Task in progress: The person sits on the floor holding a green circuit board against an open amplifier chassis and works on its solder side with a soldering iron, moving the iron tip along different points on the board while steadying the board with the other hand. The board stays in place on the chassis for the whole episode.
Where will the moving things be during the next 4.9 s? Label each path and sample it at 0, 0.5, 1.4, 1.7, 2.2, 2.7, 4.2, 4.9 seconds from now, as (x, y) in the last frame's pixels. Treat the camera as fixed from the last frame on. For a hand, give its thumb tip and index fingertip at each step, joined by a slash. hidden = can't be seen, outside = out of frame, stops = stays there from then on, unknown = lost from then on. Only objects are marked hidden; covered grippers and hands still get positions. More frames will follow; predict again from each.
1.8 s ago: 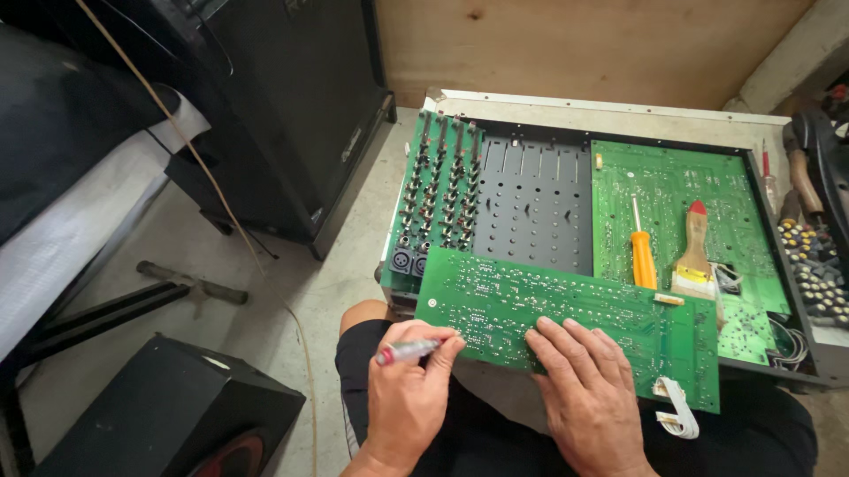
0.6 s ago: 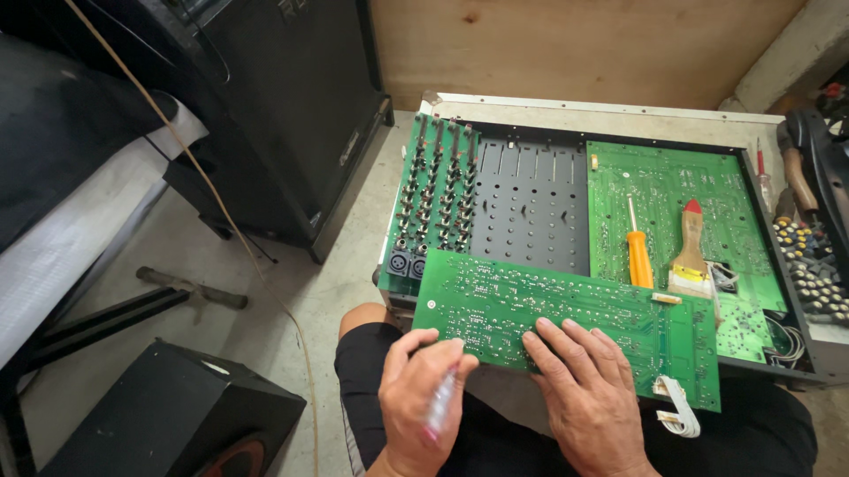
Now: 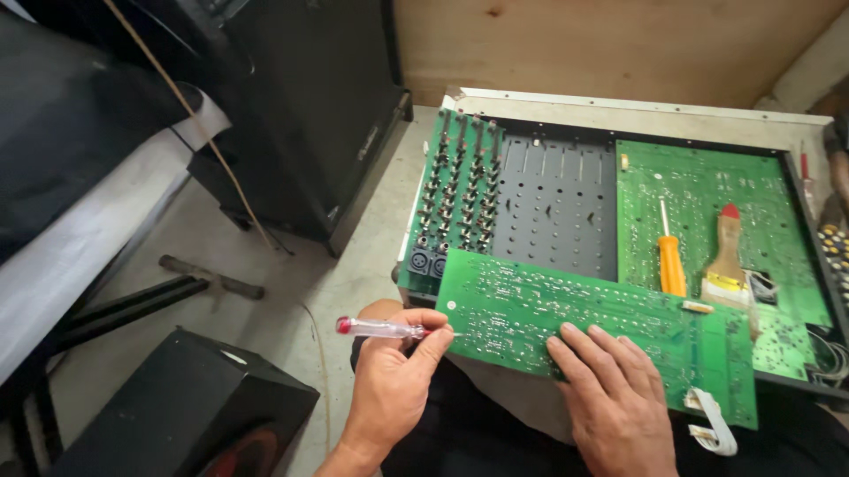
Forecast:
clear tester screwdriver with red cap: (390, 330) (389, 323) (391, 317) (381, 317) (383, 316) (382, 314) (384, 318) (386, 322)
left hand: (448, 334)/(447, 326) (441, 327)/(436, 327) stops

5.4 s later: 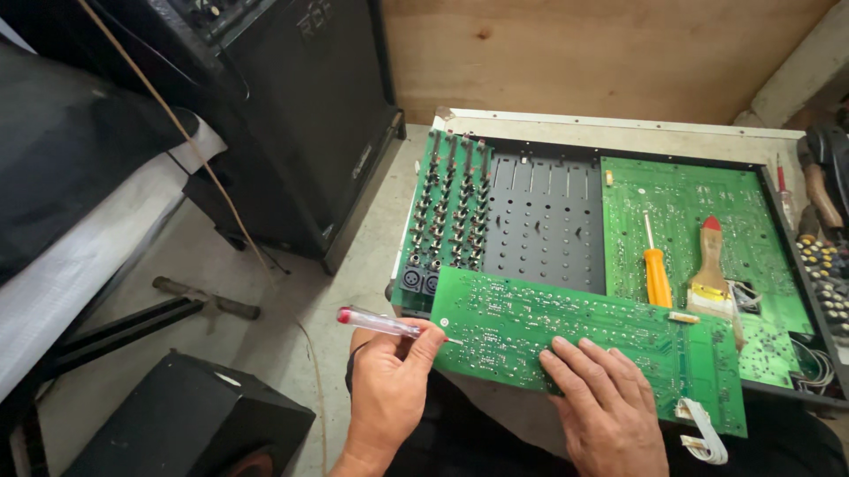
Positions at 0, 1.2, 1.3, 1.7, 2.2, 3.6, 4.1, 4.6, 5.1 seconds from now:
clear tester screwdriver with red cap: (389, 326) (405, 338) (409, 333) (380, 341) (399, 361) (442, 367) (443, 368) (411, 354) (390, 343)
left hand: (437, 331)/(435, 332) (453, 341)/(446, 340) (454, 346)/(452, 348) (429, 345)/(432, 342) (455, 366)/(452, 365) (493, 364)/(481, 356) (494, 363)/(484, 358) (465, 352)/(460, 352) (438, 334)/(428, 331)
right hand: (557, 399)/(548, 354) (550, 398)/(544, 354) (552, 399)/(545, 355) (556, 400)/(549, 354) (554, 401)/(547, 354) (539, 401)/(537, 353) (537, 401)/(535, 354) (545, 402)/(538, 355) (553, 398)/(545, 353)

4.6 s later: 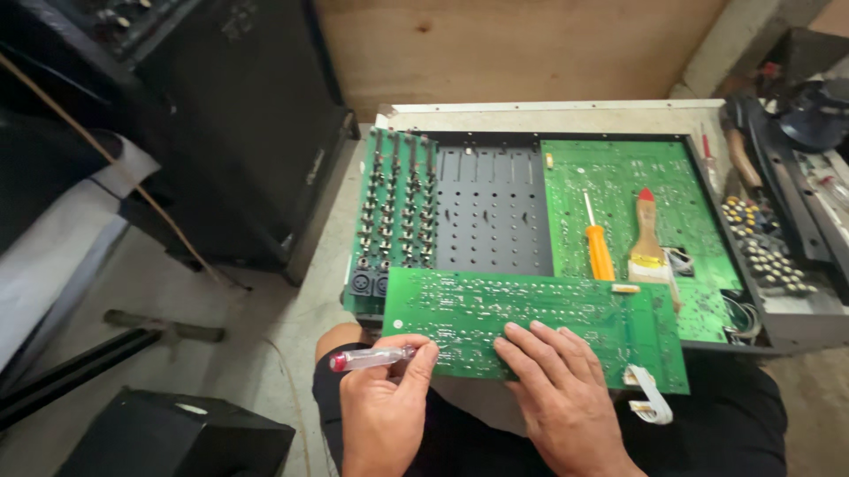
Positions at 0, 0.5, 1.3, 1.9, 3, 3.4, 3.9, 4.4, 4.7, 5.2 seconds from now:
clear tester screwdriver with red cap: (377, 358) (354, 350) (361, 339) (373, 333) (351, 334) (350, 337) (362, 344) (370, 348) (371, 346) (355, 340)
left hand: (430, 349)/(426, 349) (401, 334)/(391, 332) (410, 330)/(404, 328) (423, 326)/(416, 324) (401, 330)/(403, 330) (398, 334)/(399, 333) (416, 338)/(415, 336) (420, 340)/(412, 339) (419, 339)/(411, 338) (408, 339)/(405, 340)

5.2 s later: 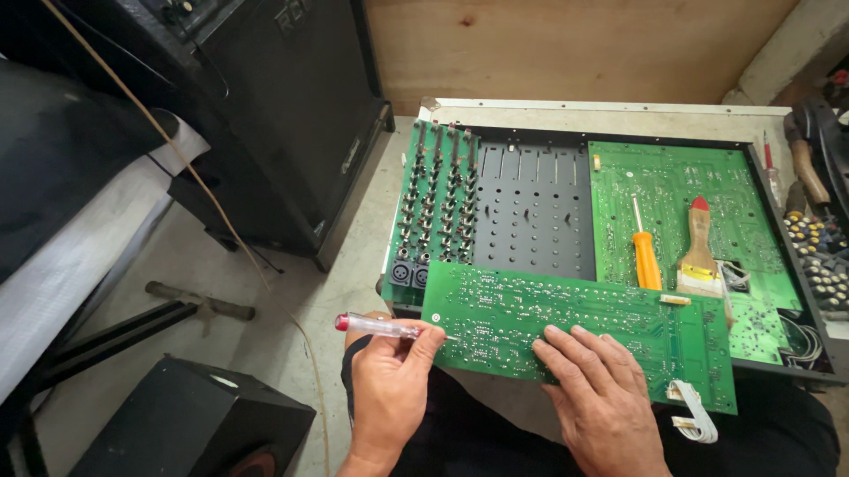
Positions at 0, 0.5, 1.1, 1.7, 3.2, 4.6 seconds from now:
clear tester screwdriver with red cap: (386, 329) (384, 345) (390, 359) (393, 363) (401, 377) (395, 362)
left hand: (438, 332)/(434, 333) (437, 344)/(435, 346) (442, 351)/(437, 349) (443, 353)/(438, 348) (451, 360)/(442, 349) (448, 352)/(444, 346)

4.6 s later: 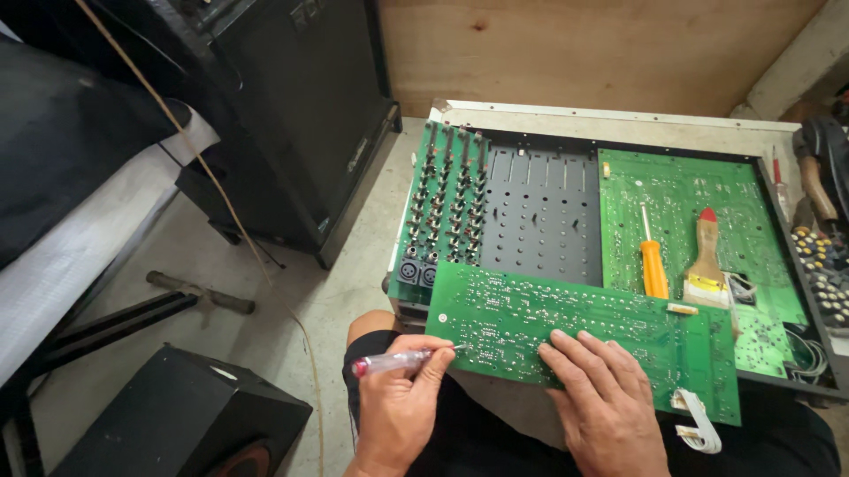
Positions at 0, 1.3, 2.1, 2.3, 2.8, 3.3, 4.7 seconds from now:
clear tester screwdriver with red cap: (397, 360) (417, 371) (403, 352) (407, 358) (412, 357) stops
left hand: (450, 353)/(445, 347) (468, 359)/(458, 356) (456, 347)/(455, 346) (460, 351)/(457, 351) (464, 349)/(458, 353) stops
right hand: (554, 393)/(547, 347) (567, 393)/(560, 349) stops

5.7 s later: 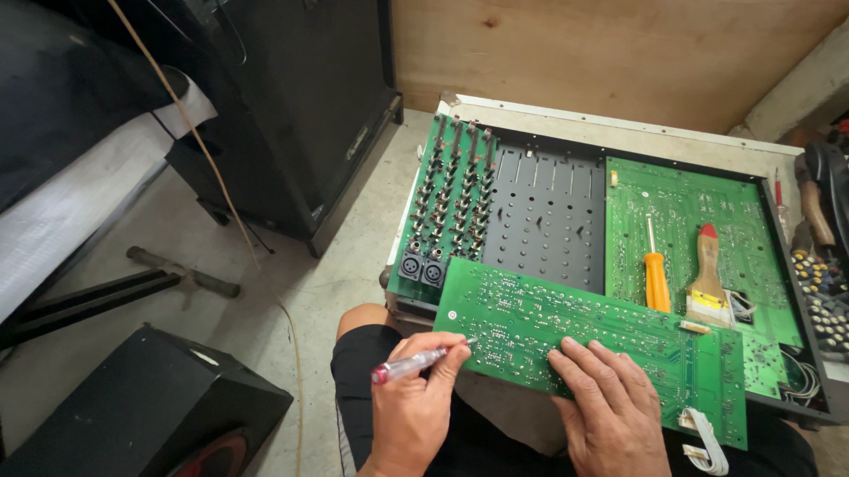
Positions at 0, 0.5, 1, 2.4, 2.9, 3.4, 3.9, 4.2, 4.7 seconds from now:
clear tester screwdriver with red cap: (413, 363) (388, 355) (385, 363) (384, 372) (389, 374) (393, 380) (393, 384) (390, 381) (382, 346)
left hand: (462, 348)/(455, 342) (445, 349)/(444, 346) (440, 359)/(439, 354) (437, 354)/(431, 355) (441, 356)/(436, 354) (444, 354)/(437, 352) (444, 357)/(436, 355) (441, 354)/(435, 352) (435, 342)/(434, 344)

